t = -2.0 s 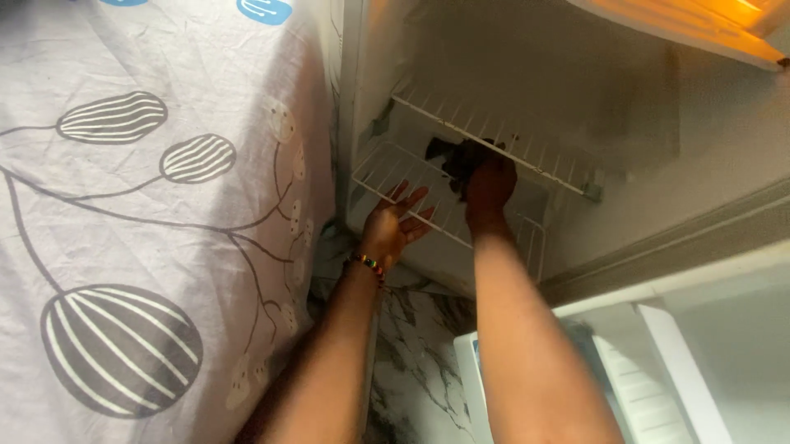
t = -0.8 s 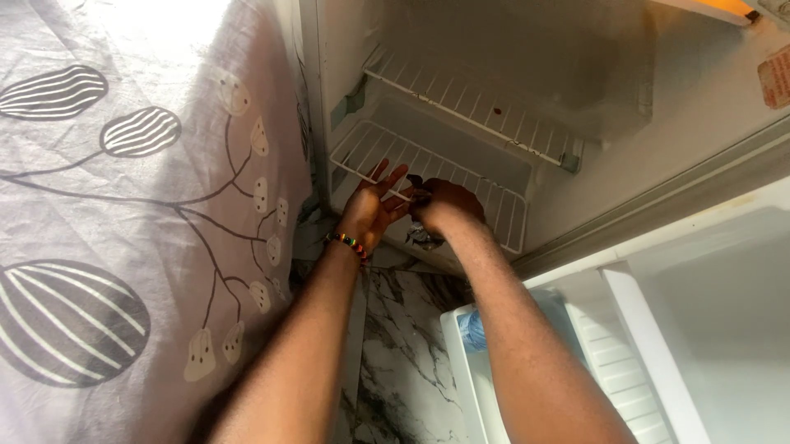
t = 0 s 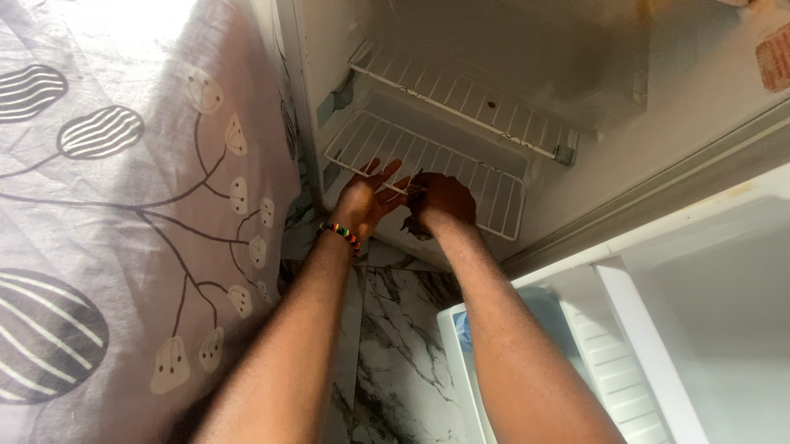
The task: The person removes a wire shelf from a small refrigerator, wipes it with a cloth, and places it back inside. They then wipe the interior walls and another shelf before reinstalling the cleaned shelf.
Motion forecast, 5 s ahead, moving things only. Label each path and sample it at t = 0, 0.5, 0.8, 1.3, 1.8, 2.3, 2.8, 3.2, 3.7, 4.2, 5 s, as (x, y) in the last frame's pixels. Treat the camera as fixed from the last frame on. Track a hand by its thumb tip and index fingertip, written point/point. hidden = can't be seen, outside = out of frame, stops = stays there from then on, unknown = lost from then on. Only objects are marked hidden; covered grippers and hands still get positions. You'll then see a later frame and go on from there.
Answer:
white wire fridge shelf: (427, 173) (431, 166) (435, 160) (437, 149) (441, 145) (442, 144) (435, 165) (431, 189) (409, 196) (413, 210) (431, 194)
dark crumpled cloth: (420, 210) (423, 206) (423, 197) (429, 182) (433, 179) (433, 177) (422, 201) (420, 212) (411, 230) (412, 234) (433, 221)
left hand: (383, 170)/(374, 158) (384, 171)/(370, 159) (387, 169)/(365, 156) (383, 163)/(371, 151) (384, 162)/(371, 146) (384, 165)/(373, 147) (369, 172)/(364, 157) (377, 175)/(363, 154) (378, 170)/(365, 150) (361, 202)/(361, 189) (348, 208)/(333, 204)
right hand: (408, 199)/(412, 192) (410, 204)/(418, 186) (414, 190)/(420, 174) (427, 180)/(447, 153) (425, 189)/(444, 160) (420, 201)/(441, 162) (420, 192)/(434, 190) (418, 206)/(436, 203) (410, 211)/(421, 202) (421, 211)/(422, 219) (453, 207)/(441, 206)

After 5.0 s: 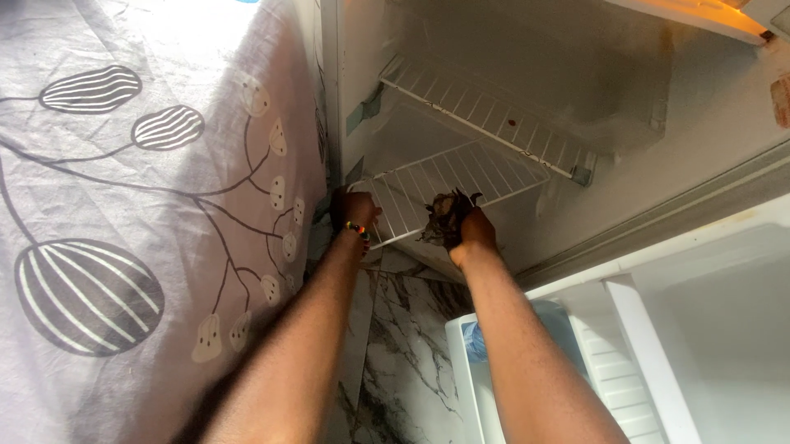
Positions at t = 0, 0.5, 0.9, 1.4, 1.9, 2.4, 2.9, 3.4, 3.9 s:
white wire fridge shelf: (447, 191) (448, 185) (448, 183) (455, 173) (448, 166) (448, 163) (453, 166) (458, 159) (444, 167)
dark crumpled cloth: (447, 218) (449, 212) (450, 211) (442, 200) (437, 192) (436, 193) (434, 193) (437, 192) (423, 193)
left hand: (363, 199)/(348, 195) (353, 174)/(357, 168) (351, 168)/(357, 162) (357, 180)/(360, 175) (357, 165)/(358, 155) (352, 165)/(356, 150) (353, 171)/(357, 155) (352, 153)/(359, 146) (381, 141)/(356, 126)
right hand: (469, 205)/(456, 204) (478, 209)/(462, 205) (476, 208)/(462, 201) (472, 196)/(465, 190) (469, 180)/(467, 176) (468, 177)/(459, 177) (466, 181)/(454, 182) (470, 175)/(454, 179) (458, 179)/(445, 179)

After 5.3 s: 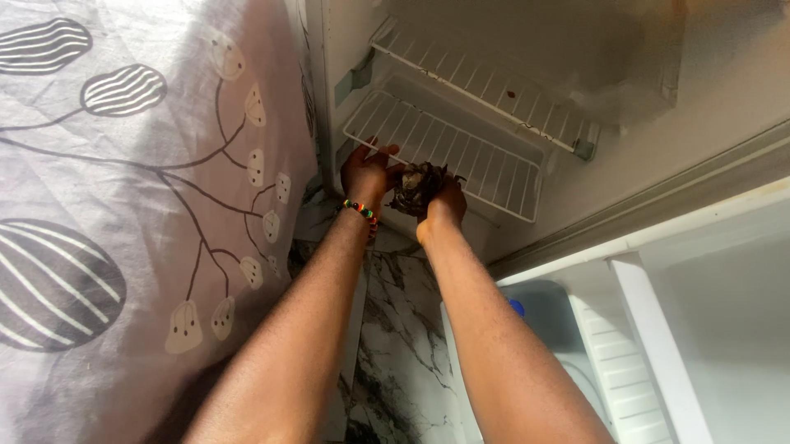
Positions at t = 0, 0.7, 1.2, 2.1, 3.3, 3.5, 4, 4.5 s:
white wire fridge shelf: (444, 153) (450, 147) (449, 145) (453, 142) stops
left hand: (383, 148)/(375, 135) (388, 161)/(372, 144) (391, 161)/(376, 139) (400, 162)/(396, 136) (406, 162)/(399, 139) stops
right hand: (446, 177)/(437, 173) (442, 176)/(431, 177) (438, 177)/(428, 178) (432, 174)/(434, 179) (435, 170)/(437, 167) (436, 169)/(436, 168) (436, 171)/(450, 164) (430, 178)/(457, 157)

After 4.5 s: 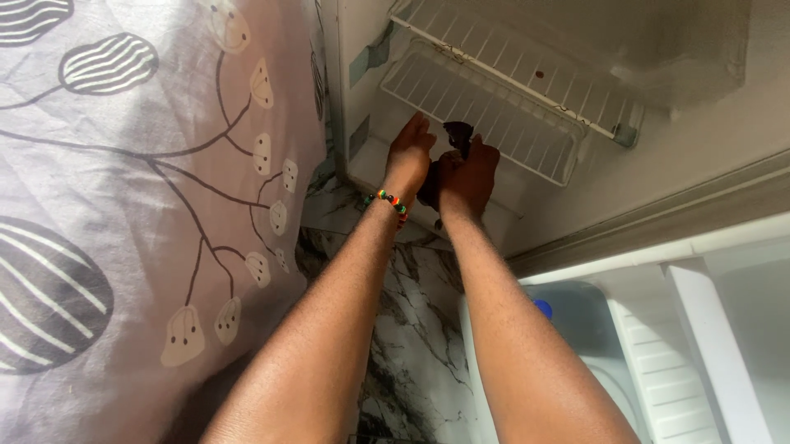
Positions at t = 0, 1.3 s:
white wire fridge shelf: (481, 112) (485, 140)
right hand: (451, 155)/(480, 133) (490, 123)/(489, 119)

